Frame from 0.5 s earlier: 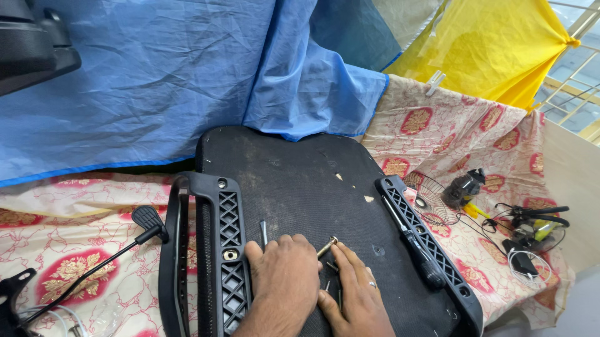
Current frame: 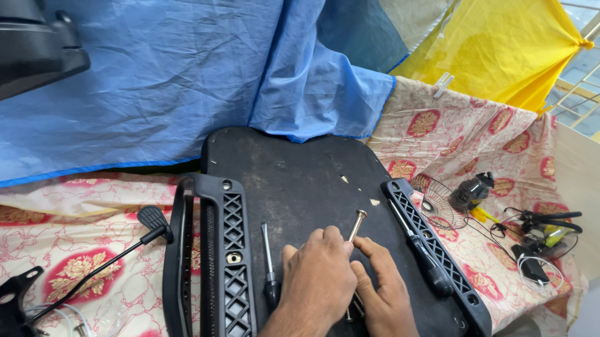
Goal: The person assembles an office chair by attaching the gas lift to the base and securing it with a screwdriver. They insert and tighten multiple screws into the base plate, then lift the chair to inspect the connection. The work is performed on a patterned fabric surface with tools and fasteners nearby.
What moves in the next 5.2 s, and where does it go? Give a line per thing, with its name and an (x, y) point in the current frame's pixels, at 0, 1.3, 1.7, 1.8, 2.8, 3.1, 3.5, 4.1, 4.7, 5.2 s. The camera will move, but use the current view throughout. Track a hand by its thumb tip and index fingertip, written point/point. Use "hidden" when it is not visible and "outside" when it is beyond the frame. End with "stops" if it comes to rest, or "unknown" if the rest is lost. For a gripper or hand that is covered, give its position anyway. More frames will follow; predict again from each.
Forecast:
long metal bolt: (356, 227) (438, 240) (435, 232) (432, 235) hidden hidden hidden (445, 242) stops
bunch of short screws: (354, 307) (354, 307) (354, 307) (354, 307) (354, 307) (354, 307) (354, 307) (328, 293) (366, 274) (352, 278)
left hand: (348, 249)/(337, 252) (462, 230)/(455, 226) (454, 227)/(447, 223) (454, 224)/(446, 222) (378, 234)/(370, 225) (330, 289)/(319, 272) (301, 319)/(299, 292) (326, 311)/(321, 284) (350, 289)/(340, 273) (350, 295)/(341, 266)
right hand: (353, 267)/(356, 240) (439, 235)/(435, 232) (435, 228)/(436, 225) (431, 236)/(433, 231) (427, 235)/(420, 221) (361, 299)/(356, 258) (320, 322)/(324, 259) (339, 303)/(333, 296) (371, 295)/(371, 252) (363, 294)/(357, 259)

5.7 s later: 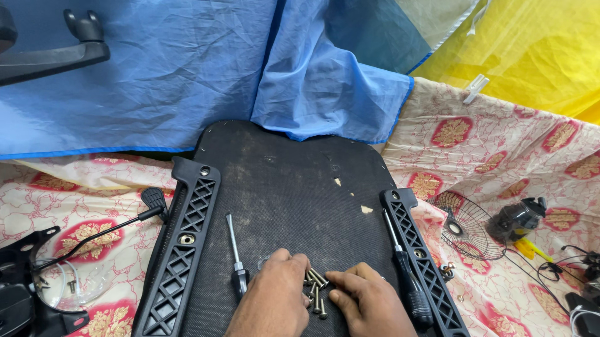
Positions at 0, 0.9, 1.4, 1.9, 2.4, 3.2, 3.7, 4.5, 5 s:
black-handled flathead screwdriver: (239, 271) (257, 267) (262, 258) (266, 218) (276, 213) (267, 241) (286, 243) (250, 208) (176, 208)
bunch of short screws: (316, 290) (295, 272) stops
left hand: (303, 301)/(302, 277) (188, 306)/(177, 261) (197, 293)/(148, 253) (214, 256)/(152, 232) (196, 263)/(175, 230) (172, 317)/(166, 326) (141, 329)/outside outside outside/(178, 329)
right hand: (330, 294)/(326, 273) (239, 329)/(239, 278) (264, 295)/(252, 264) (283, 221)/(286, 201) (281, 217)/(297, 191) (283, 236)/(301, 214) (323, 235)/(328, 214) (265, 180)/(273, 152) (123, 187)/(152, 145)

